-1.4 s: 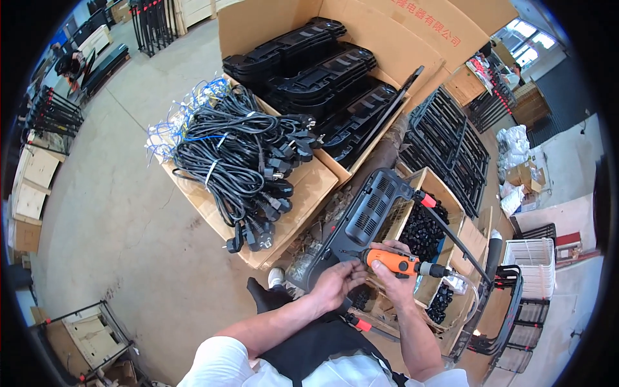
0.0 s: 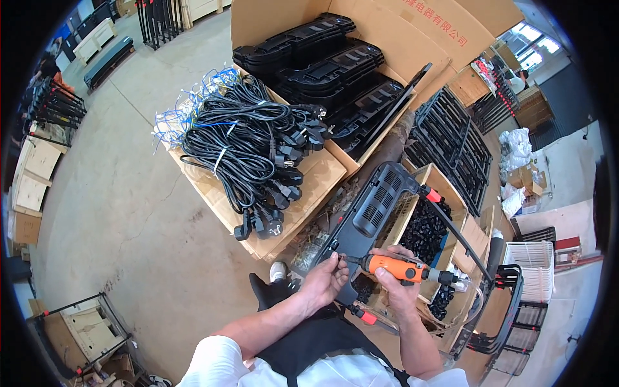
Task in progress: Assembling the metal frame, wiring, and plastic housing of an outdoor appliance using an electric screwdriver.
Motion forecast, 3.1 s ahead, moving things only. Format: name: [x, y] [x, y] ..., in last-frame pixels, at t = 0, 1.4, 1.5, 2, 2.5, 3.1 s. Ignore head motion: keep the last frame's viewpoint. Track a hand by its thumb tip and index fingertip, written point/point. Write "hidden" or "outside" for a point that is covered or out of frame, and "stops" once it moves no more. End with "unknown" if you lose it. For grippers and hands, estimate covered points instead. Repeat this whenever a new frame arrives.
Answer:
orange electric screwdriver: [398, 268] [364, 264] [366, 264] [445, 358] [400, 363] [393, 307]
left hand: [333, 253]/[342, 257] [338, 267]/[351, 266] [341, 269]/[354, 268] [387, 254]/[395, 262] [387, 308]/[382, 299] [379, 314]/[357, 311]
right hand: [378, 271]/[389, 250] [345, 267]/[351, 252] [346, 267]/[353, 250] [430, 359]/[444, 348] [391, 358]/[391, 356] [374, 331]/[365, 334]

